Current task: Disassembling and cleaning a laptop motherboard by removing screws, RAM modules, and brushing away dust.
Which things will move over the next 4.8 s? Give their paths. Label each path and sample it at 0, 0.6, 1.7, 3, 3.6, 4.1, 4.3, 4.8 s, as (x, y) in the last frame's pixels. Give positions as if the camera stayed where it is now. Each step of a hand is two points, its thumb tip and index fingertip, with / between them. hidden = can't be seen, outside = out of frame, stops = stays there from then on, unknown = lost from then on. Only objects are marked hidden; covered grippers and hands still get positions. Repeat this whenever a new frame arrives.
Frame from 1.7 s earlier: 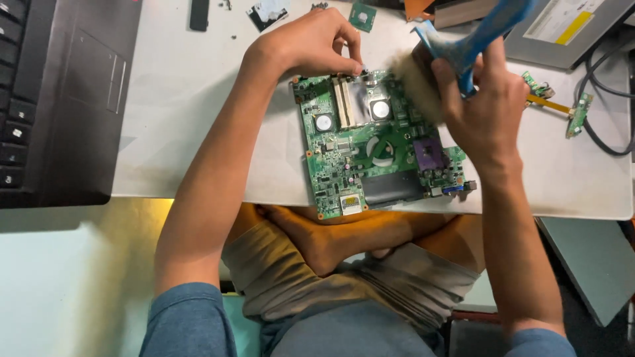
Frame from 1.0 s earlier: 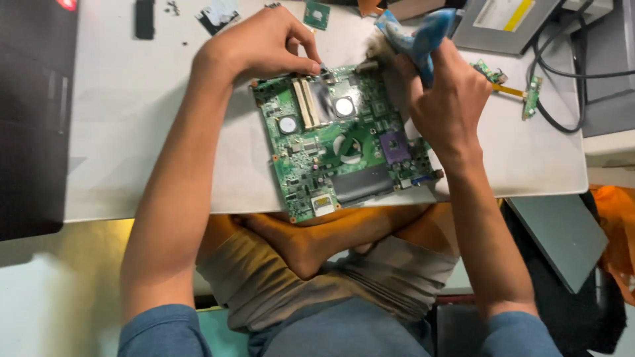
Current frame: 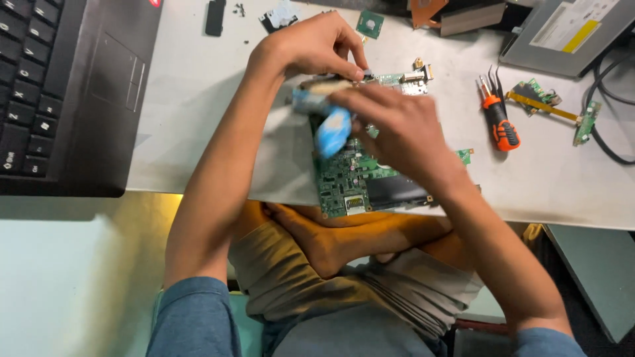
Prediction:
green laptop motherboard: (375, 154) (376, 148) (395, 136) (390, 153) (379, 152) (409, 89) (440, 89) (390, 177)
blue-handled paintbrush: (327, 114) (449, 124) (449, 184) (434, 62) (529, 182) (560, 218) (546, 216) (519, 189)
left hand: (355, 78)/(360, 75) (355, 82)/(360, 77) (364, 83)/(365, 78) (369, 83)/(366, 80) (375, 77)/(371, 72) (392, 21)/outside (408, 73)/(419, 59) (383, 249)/(393, 222)
right hand: (358, 118)/(335, 96) (450, 134)/(456, 109) (432, 193)/(443, 182) (423, 77)/(440, 47) (507, 190)/(530, 166) (548, 222)/(566, 208) (529, 220)/(549, 205) (500, 196)/(517, 181)

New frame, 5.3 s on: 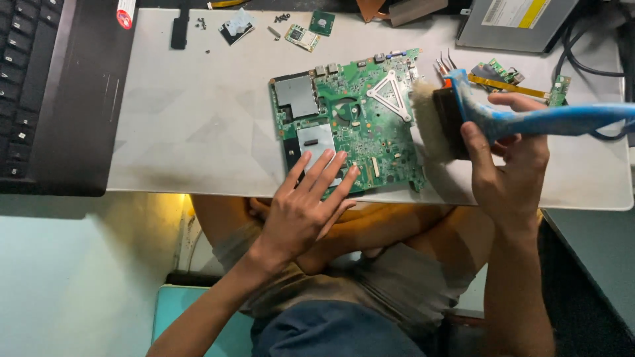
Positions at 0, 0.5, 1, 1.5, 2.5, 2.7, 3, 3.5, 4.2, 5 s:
blue-handled paintbrush: (491, 121) (420, 7) (439, 41) (435, 39) (403, 67) (413, 112) (413, 132) (419, 36) (444, 40) (412, 111)
left hand: (349, 200)/(355, 169) (348, 113)/(351, 57) (351, 112)/(354, 57) (354, 117)/(352, 64) (349, 111)/(344, 67) (357, 111)/(346, 64) (361, 95)/(348, 63) (356, 94)/(347, 66) stops
right hand: (467, 128)/(496, 99) (413, 7)/outside (425, 51)/(437, 23) (421, 52)/(429, 31) (398, 86)/(400, 77) (412, 128)/(413, 122) (412, 146)/(413, 135) (415, 44)/(423, 23) (431, 46)/(442, 28) (407, 127)/(411, 115)

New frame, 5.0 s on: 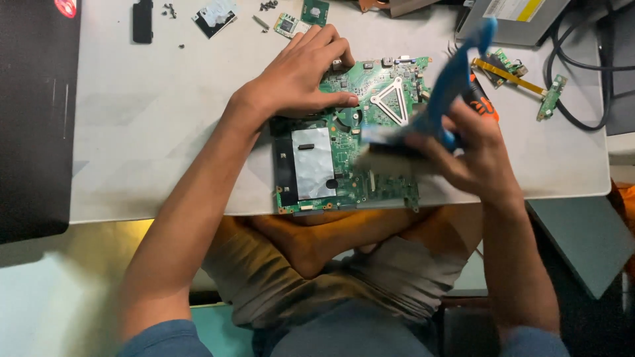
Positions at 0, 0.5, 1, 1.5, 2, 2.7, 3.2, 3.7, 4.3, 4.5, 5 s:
blue-handled paintbrush: (422, 127) (400, 20) (365, 99) (367, 143) (339, 27) (340, 38) (303, 20) (278, 112) (408, 125) (422, 155) (577, 153)
left hand: (353, 100)/(345, 65) (352, 101)/(332, 47) (323, 83)/(321, 67) (325, 85)/(321, 65) (296, 91)/(306, 53) (278, 99)/(283, 55) (276, 97)/(281, 49) (277, 81)/(287, 69) (280, 66)/(290, 61) (276, 66)/(293, 66) (340, 91)/(333, 70)
right hand: (416, 146)/(421, 132) (387, 39)/(396, 10) (364, 112)/(365, 92) (363, 154)/(362, 137) (340, 39)/(349, 19) (332, 48)/(339, 27) (308, 38)/(319, 13) (302, 114)/(289, 101) (394, 138)/(404, 118) (419, 155)/(426, 143) (566, 143)/(582, 146)

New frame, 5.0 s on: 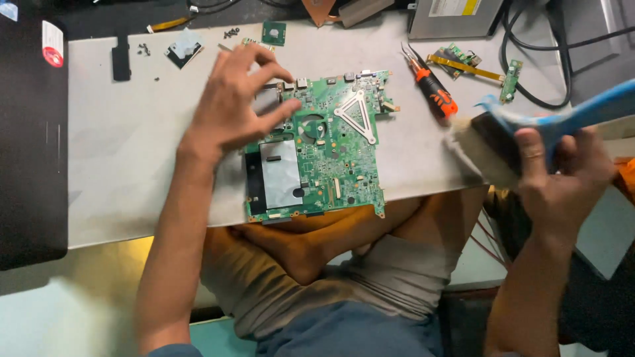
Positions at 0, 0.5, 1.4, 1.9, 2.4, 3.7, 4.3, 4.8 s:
green laptop motherboard: (316, 149) (314, 161) (318, 155) (319, 150) (319, 136) stops
blue-handled paintbrush: (531, 134) (626, 115) (576, 120) stops
copper heatsink with grey fins: (342, 12) (342, 12) (342, 12) (342, 12) (342, 12) (348, 27) (348, 22) (357, 5)
left hand: (297, 106)/(289, 88) (347, 247)/(350, 178) (328, 210)/(343, 191) (339, 224)/(341, 183) (323, 55)/(313, 53) (298, 18)/(280, 38) (321, 44)/(301, 37) (307, 33)/(300, 33)
right hand: (523, 125)/(539, 127) (615, 110)/outside (513, 168)/(553, 159) (409, 24)/(432, 7) outside (380, 14)/(377, 11) (369, 18)/(371, 2) (374, 11)/outside

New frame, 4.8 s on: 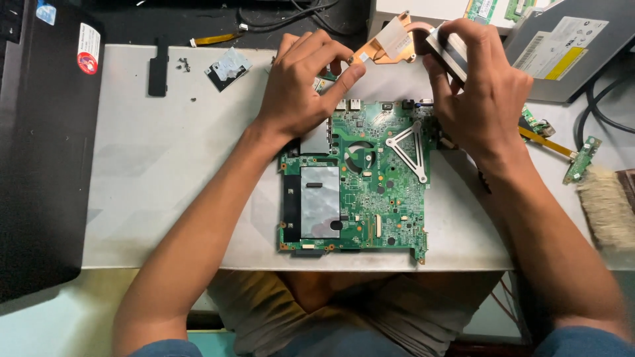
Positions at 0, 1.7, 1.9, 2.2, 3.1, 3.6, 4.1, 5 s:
blue-handled paintbrush: (617, 205) (617, 205) (617, 205) outside (441, 48) (501, 18) (488, 18) (459, 31)
copper heatsink with grey fins: (415, 45) (344, 49) (342, 54) (353, 53) (330, 25) (370, 19) (360, 35) (336, 61)
left hand: (362, 71)/(353, 68) (346, 43)/(339, 27) (344, 36)/(328, 29) (354, 40)/(362, 21) (343, 34)/outside (378, 56)/(381, 4) (373, 78)/(369, 15) (348, 51)/(352, 38)
right hand: (433, 54)/(448, 28) (496, 58)/outside unknown

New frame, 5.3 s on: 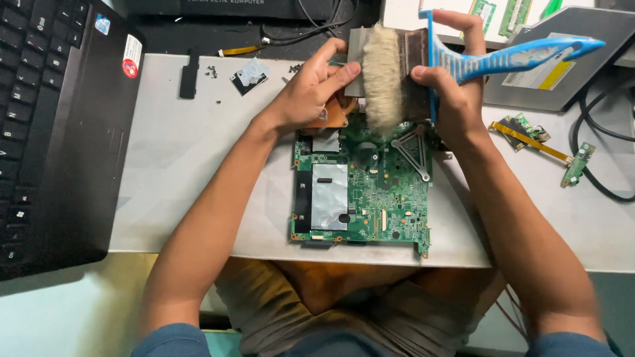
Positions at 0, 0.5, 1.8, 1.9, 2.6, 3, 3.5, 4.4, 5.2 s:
blue-handled paintbrush: (449, 67) (475, 60) (443, 64) (441, 63) (453, 64) (448, 60) (447, 72) (438, 86) (428, 91)
copper heatsink with grey fins: (347, 81) (349, 86) (351, 89) (350, 89) (348, 89) (347, 91) (346, 105) (347, 108) (343, 110)
left hand: (356, 71)/(359, 60) (357, 75)/(361, 64) (359, 78)/(364, 70) (359, 77)/(363, 69) (356, 78)/(359, 70) (359, 82)/(362, 71) (362, 86)/(363, 49) (367, 75)/(363, 31) (364, 71)/(364, 30)
right hand: (424, 77)/(441, 15) (438, 70)/(459, 11) (421, 73)/(437, 17) (422, 74)/(436, 18) (426, 70)/(446, 19) (424, 69)/(441, 18) (406, 77)/(435, 16) (420, 84)/(453, 16) (409, 91)/(434, 27)

